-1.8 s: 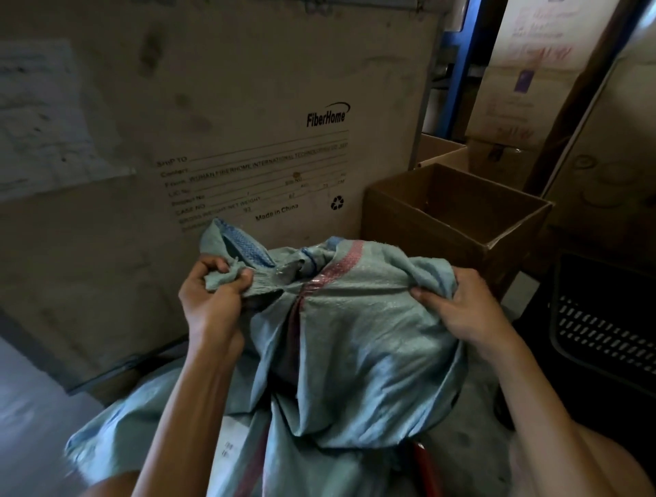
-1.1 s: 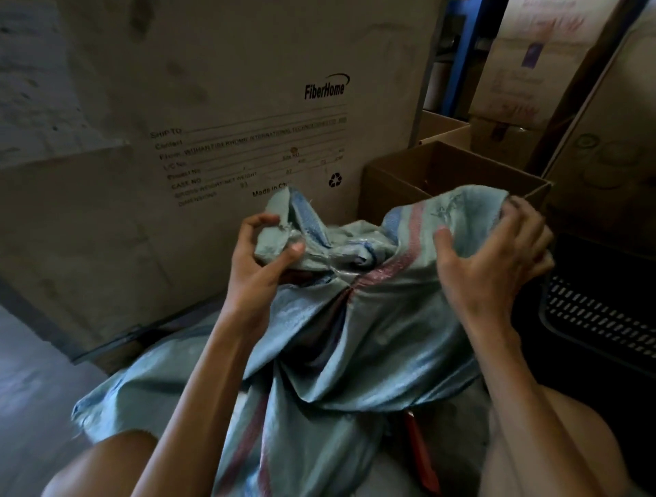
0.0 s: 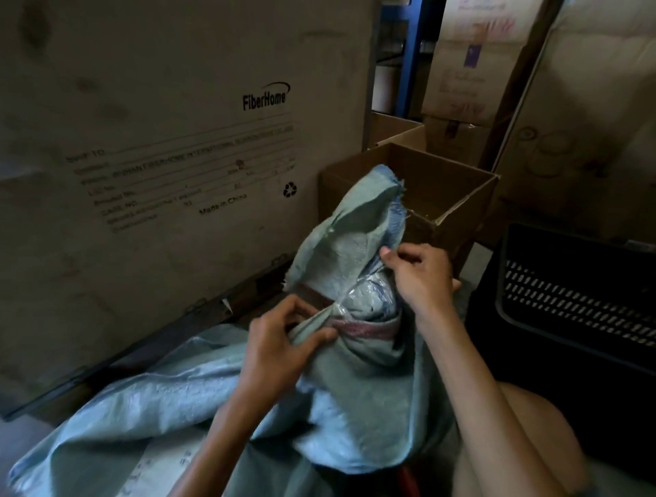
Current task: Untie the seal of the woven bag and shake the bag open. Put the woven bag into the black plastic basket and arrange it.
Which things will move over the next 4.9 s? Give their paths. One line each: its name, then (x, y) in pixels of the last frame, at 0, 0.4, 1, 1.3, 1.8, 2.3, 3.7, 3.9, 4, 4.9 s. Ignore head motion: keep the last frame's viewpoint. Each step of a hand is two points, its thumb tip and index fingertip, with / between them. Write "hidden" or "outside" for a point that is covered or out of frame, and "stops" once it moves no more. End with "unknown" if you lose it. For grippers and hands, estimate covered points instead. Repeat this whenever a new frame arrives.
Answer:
light blue-green woven bag: (338, 374) (332, 365) (298, 342) (289, 329) (212, 70) hidden outside outside outside outside
left hand: (336, 330)/(317, 321) (270, 297)/(242, 326) (254, 275)/(254, 284) (247, 264)/(258, 281) outside/(22, 107) unknown
right hand: (376, 244)/(380, 259) (413, 231)/(411, 241) (336, 268)/(387, 244) (337, 290)/(337, 296) (334, 38)/(338, 119) unknown

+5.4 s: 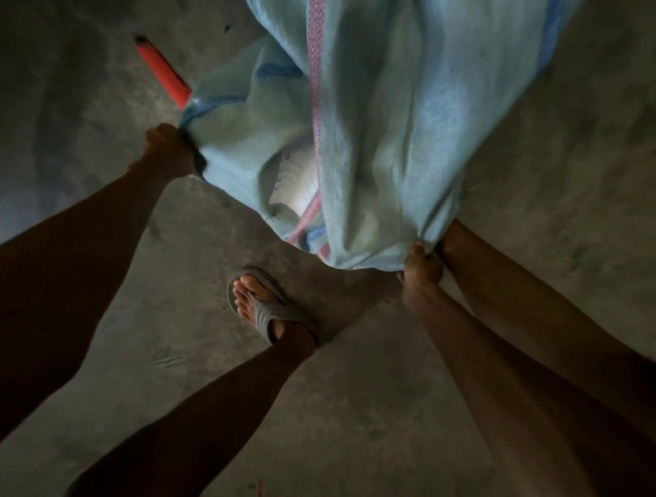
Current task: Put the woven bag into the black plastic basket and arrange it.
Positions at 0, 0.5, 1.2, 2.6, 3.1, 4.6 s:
light blue-green woven bag: (396, 50) outside hidden hidden hidden hidden

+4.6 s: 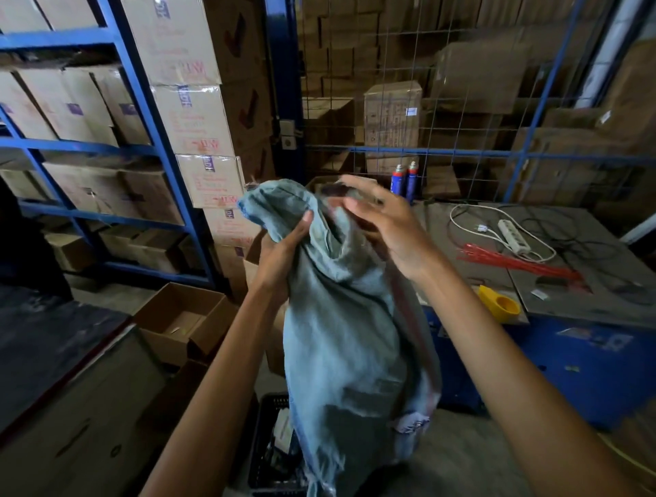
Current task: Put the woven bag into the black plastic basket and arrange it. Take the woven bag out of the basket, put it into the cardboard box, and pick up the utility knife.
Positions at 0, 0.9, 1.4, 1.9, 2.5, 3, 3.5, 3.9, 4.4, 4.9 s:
light blue-green woven bag: (348, 333) (351, 279) (323, 250) (357, 339) (374, 321) (338, 291) (305, 348) (128, 414) (46, 425) (171, 379)
left hand: (316, 217)/(312, 215) (344, 253)/(347, 252) unknown
right hand: (342, 206)/(345, 181) (384, 240)/(406, 179) (341, 348)/(346, 323) (350, 256)/(349, 246) (336, 213)/(352, 216) (352, 361)/(363, 295) (334, 352)/(320, 322) (98, 374)/(136, 321) (43, 439)/(69, 398) (168, 382)/(181, 362)

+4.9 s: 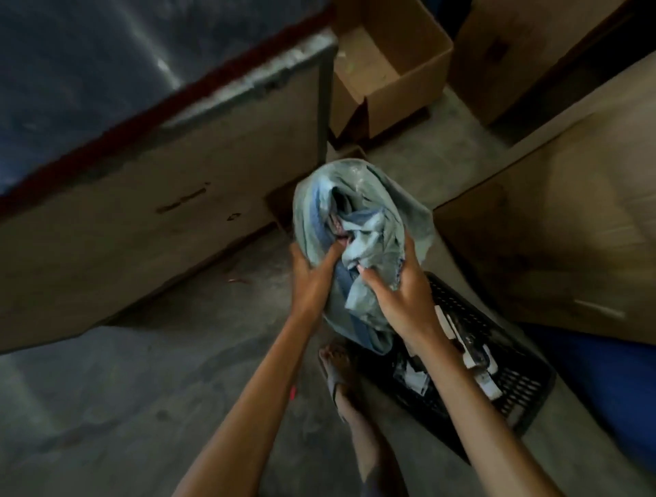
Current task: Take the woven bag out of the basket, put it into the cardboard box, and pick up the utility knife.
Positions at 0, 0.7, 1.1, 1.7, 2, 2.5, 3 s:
light blue-green woven bag: (357, 241) (344, 229) (341, 244) stops
red utility knife: (292, 392) (292, 392) (292, 392) (295, 358) (294, 368) outside outside
left hand: (342, 240)/(315, 234) (337, 232)/(310, 214) (242, 364)/(231, 347) (234, 408)/(217, 391) (237, 413)/(221, 392) outside unknown
right hand: (359, 263)/(391, 219) (340, 239)/(364, 229) (282, 373)/(292, 354) (288, 371)/(291, 369) (287, 376)/(292, 371) outside outside

